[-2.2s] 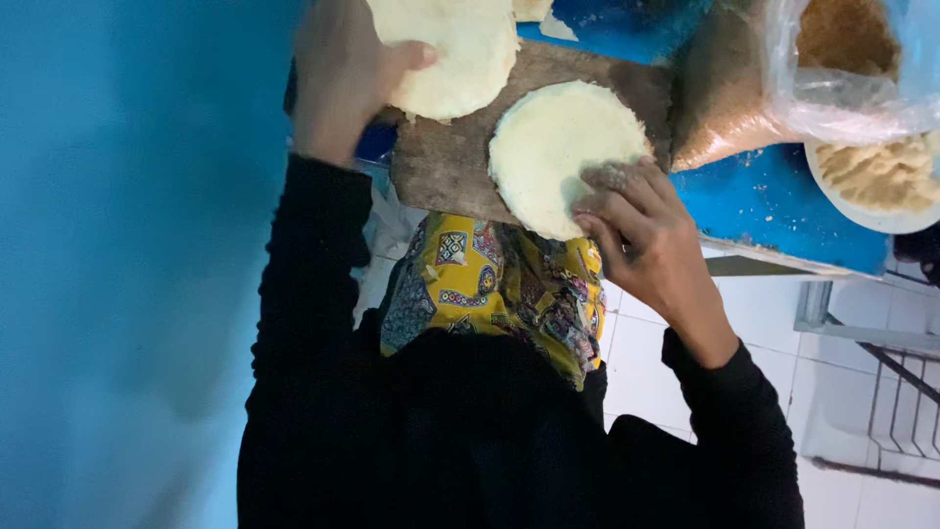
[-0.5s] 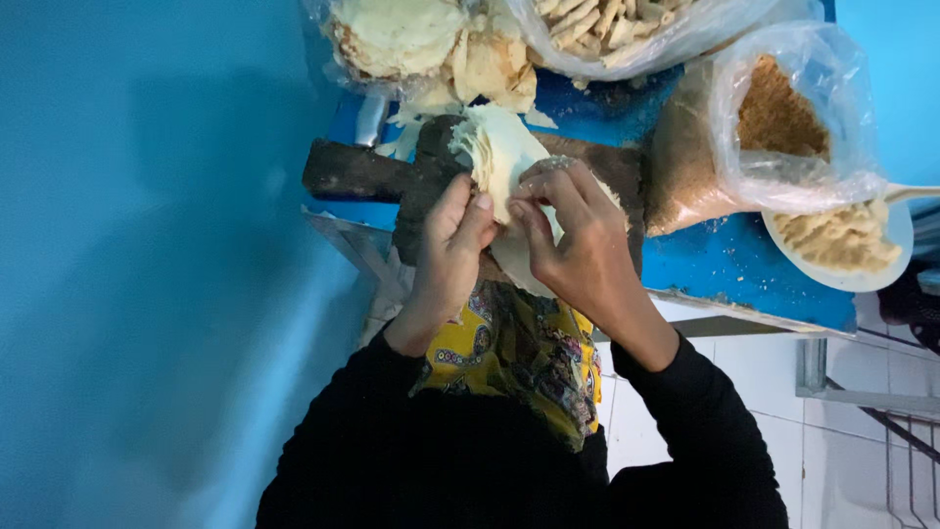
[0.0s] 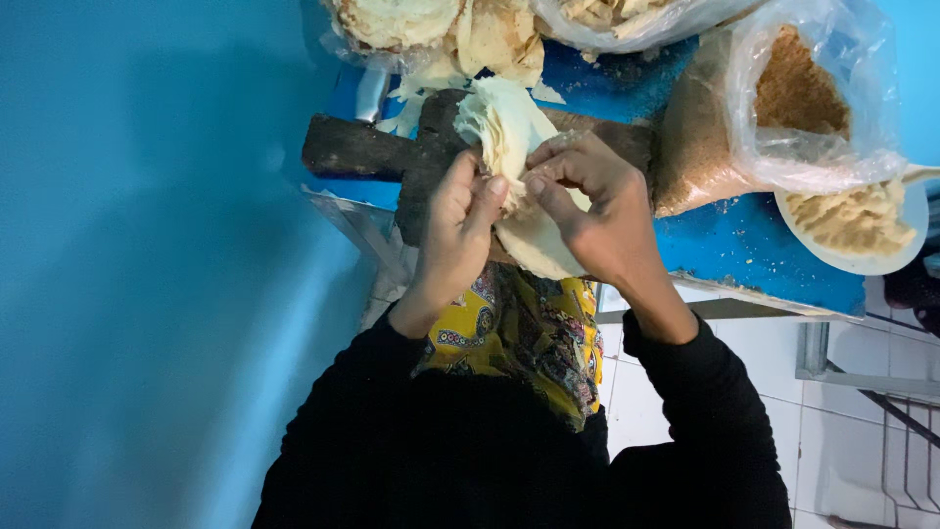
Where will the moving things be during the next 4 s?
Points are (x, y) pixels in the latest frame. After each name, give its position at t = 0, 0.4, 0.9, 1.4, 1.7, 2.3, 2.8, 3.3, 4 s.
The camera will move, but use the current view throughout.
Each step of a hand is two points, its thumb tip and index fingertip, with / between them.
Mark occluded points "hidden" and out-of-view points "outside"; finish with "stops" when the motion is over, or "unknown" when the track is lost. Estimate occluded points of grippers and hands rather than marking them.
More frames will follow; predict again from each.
stack of round pastry wrappers: (502, 140) (510, 108) (478, 35) outside outside stops
thin round pastry wrapper: hidden hidden (633, 41) (661, 30) outside outside outside outside outside
left hand: (504, 179)/(510, 155) (518, 155)/(501, 111) (424, 45)/(419, 6) (438, 9)/outside outside outside outside outside outside
right hand: (537, 191)/(535, 185) (549, 137)/(542, 139) (725, 24)/(737, 27) outside outside outside outside outside outside

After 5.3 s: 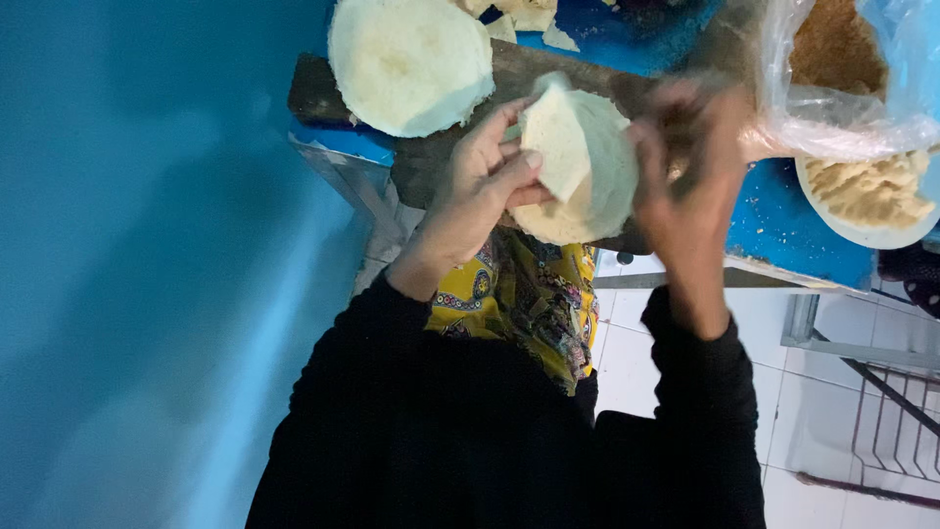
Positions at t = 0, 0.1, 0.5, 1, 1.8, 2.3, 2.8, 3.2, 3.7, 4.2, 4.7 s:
thin round pastry wrapper: (555, 140) (554, 133) (556, 132) (585, 142) (612, 142) (634, 123) (733, 138) (575, 163) (574, 164) (573, 165) hidden
thin round pastry wrapper: hidden hidden hidden hidden (560, 150) (577, 140) (364, 104) (468, 190) (455, 196) (478, 196) (588, 223)
left hand: (538, 155)/(541, 99) (543, 150)/(545, 97) (559, 174)/(539, 95) (565, 176)/(556, 93) (551, 150)/(534, 97) (577, 129)/(574, 116) (349, 98)/(360, 101) (489, 147)/(483, 114) (541, 227)/(545, 198) (550, 231)/(562, 214) (611, 154)/(629, 120)
right hand: (627, 134)/(648, 119) (575, 187)/(587, 172) (568, 188)/(580, 173) (600, 177)/(595, 169) (650, 136)/(646, 141) (640, 111)/(631, 99) (767, 86)/(746, 96) (608, 124)/(600, 110) (636, 123)/(643, 86) (566, 97)/(566, 84) (611, 180)/(577, 148)

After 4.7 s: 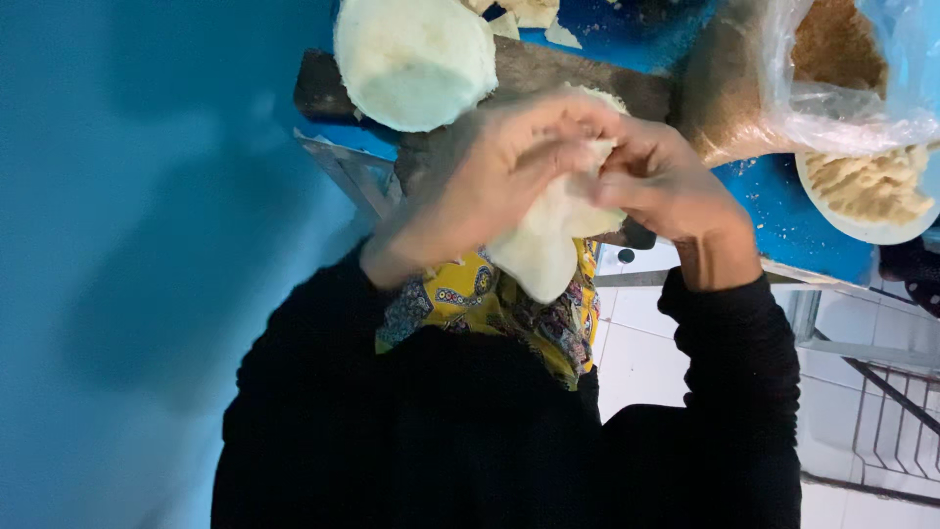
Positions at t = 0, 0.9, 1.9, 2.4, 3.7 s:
stack of round pastry wrappers: (416, 59) (416, 59) (435, 57) (668, 113) (650, 99)
thin round pastry wrapper: (546, 228) (568, 162) (606, 147) stops
left hand: (588, 153)/(607, 117) (514, 209)/(538, 193) (403, 48)/(371, 6) (628, 130)/(637, 89) unknown
right hand: (590, 180)/(556, 147) (612, 208)/(607, 195) (588, 176)/(597, 122) (656, 114)/(681, 62) (645, 119)/(679, 48)

